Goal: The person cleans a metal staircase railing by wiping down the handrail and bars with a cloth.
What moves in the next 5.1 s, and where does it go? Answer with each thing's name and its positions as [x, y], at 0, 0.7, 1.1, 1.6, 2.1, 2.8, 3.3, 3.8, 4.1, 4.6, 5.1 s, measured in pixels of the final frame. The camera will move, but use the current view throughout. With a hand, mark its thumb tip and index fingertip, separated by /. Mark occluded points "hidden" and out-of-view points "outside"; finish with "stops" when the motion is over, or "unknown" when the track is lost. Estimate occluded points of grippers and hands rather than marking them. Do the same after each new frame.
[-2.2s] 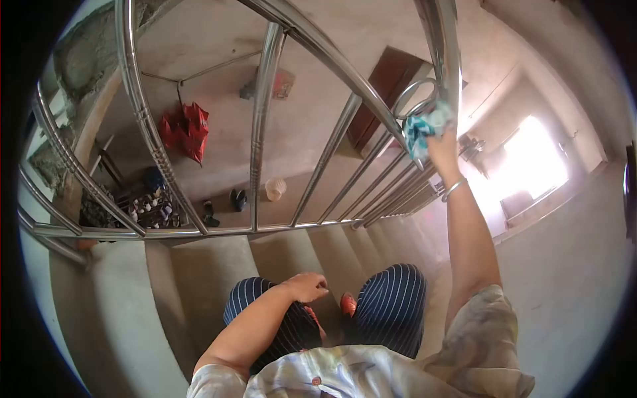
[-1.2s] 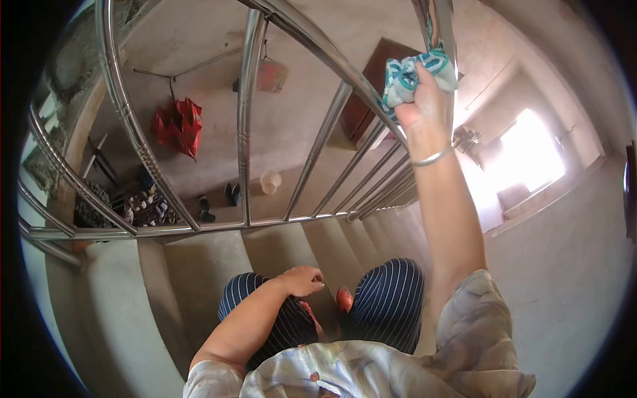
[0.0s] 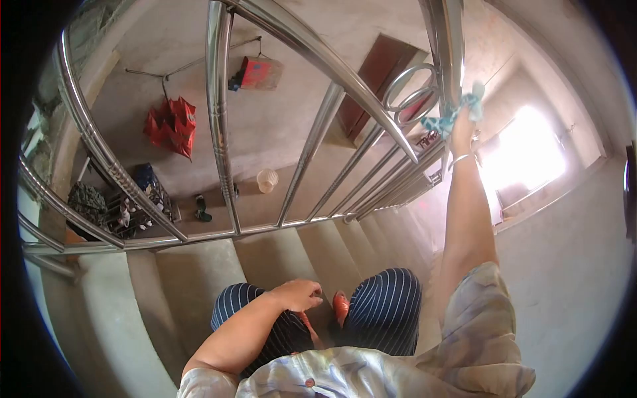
teal and white patterned cloth: [453, 115] [414, 35] [466, 82] outside [426, 128] [406, 139] [405, 143] [369, 153] [353, 156] [329, 195] [394, 180]
right hand: [464, 104]/[460, 105] [454, 12]/[438, 19] [463, 41]/[448, 51] unknown

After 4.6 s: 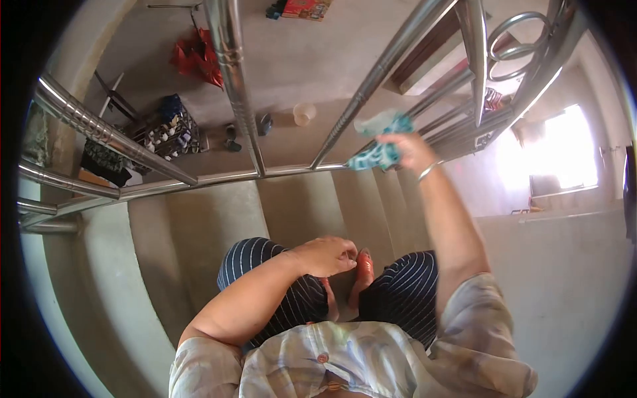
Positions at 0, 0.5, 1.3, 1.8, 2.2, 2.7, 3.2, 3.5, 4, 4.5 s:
teal and white patterned cloth: [380, 142] [458, 142] [420, 131] [484, 102] [481, 118] [480, 116] [448, 138] [524, 87] [495, 52] hidden
left hand: [353, 264]/[352, 254] [352, 270]/[353, 258] [360, 271]/[357, 261] [353, 276]/[353, 265] [363, 280]/[364, 269] [358, 276]/[360, 263] [355, 268]/[353, 257] [351, 265]/[348, 255] [347, 263]/[343, 253] [345, 262]/[340, 249]
right hand: [381, 134]/[383, 129] [463, 136]/[462, 131] [418, 126]/[417, 125] [487, 109]/[489, 98] [485, 120]/[481, 126] [482, 115]/[484, 111] [454, 134]/[456, 129] [523, 96]/[530, 78] [490, 85]/[494, 58] unknown

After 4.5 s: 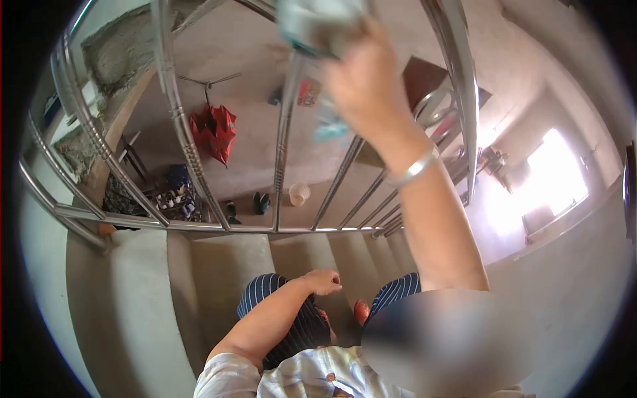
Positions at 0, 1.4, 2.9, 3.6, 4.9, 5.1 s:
teal and white patterned cloth: [320, 30] [338, 171] [366, 191] [341, 219] [344, 250] [359, 192]
left hand: [342, 290]/[337, 283] [342, 291]/[339, 287] [341, 302]/[344, 296] [341, 305]/[344, 304] [341, 300]/[343, 295] [343, 296]/[343, 291]
right hand: [332, 54]/[327, 31] [328, 200]/[330, 186] [360, 189]/[371, 189] [337, 220]/[348, 220] [351, 248]/[350, 242] [362, 189]/[362, 179]

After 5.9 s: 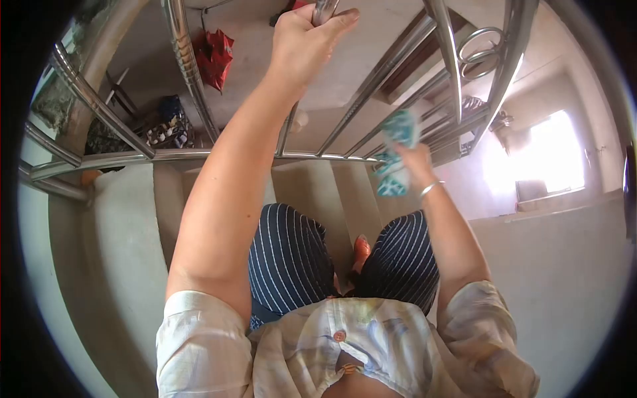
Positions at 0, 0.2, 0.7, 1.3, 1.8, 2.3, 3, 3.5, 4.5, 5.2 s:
teal and white patterned cloth: [397, 149] [453, 121] [382, 128] [377, 162] [409, 125] [374, 164] [398, 144] [451, 103] [455, 91] [429, 37]
left hand: [354, 15]/[336, 33] [352, 21]/[333, 38] [343, 18]/[339, 24] [340, 8]/[328, 31] [327, 5]/[315, 30] [327, 8]/[316, 29] [321, 4]/[314, 30] [330, 4]/[319, 32] [334, 20]/[334, 28] [338, 24]/[329, 35]
right hand: [392, 144]/[395, 144] [450, 113]/[448, 109] [378, 126]/[382, 122] [383, 157]/[385, 151] [402, 125]/[411, 122] [370, 171]/[371, 168] [397, 148]/[401, 143] [458, 113]/[460, 102] [453, 101]/[457, 90] [447, 64]/[466, 32]

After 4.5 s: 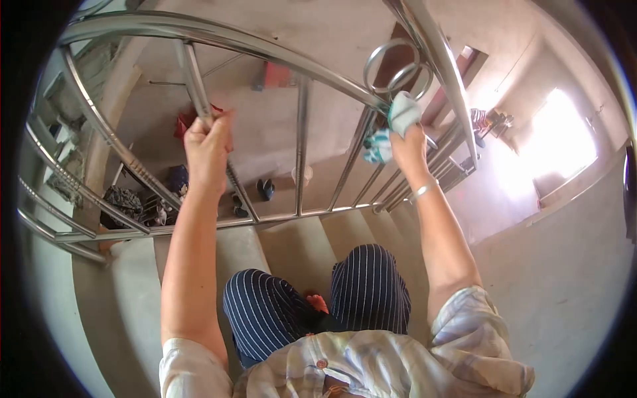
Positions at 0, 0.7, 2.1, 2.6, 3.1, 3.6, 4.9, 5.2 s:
teal and white patterned cloth: [396, 121] [310, 91] [162, 51] hidden hidden hidden hidden hidden
right hand: [395, 133]/[399, 120] [340, 108]/[345, 65] [192, 41]/[174, 8] unknown

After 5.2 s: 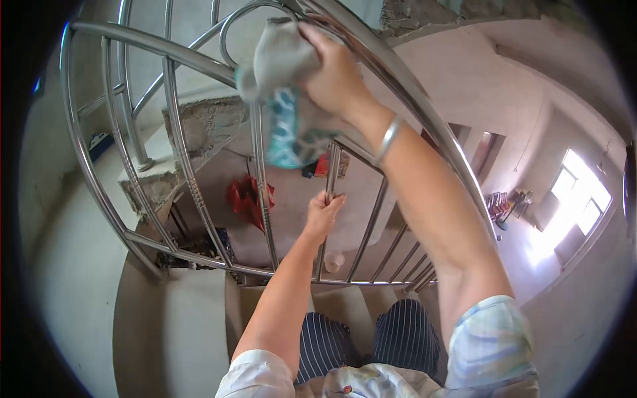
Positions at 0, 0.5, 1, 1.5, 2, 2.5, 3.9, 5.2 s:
teal and white patterned cloth: [284, 88] [274, 74] [276, 68] [311, 103] [282, 73] [372, 113] [392, 176] [314, 74]
right hand: [295, 72]/[298, 35] [291, 35]/[289, 25] [278, 51]/[283, 27] [323, 84]/[314, 52] [292, 52]/[299, 39] [389, 126]/[383, 86] [400, 168]/[398, 145] [313, 55]/[310, 39]

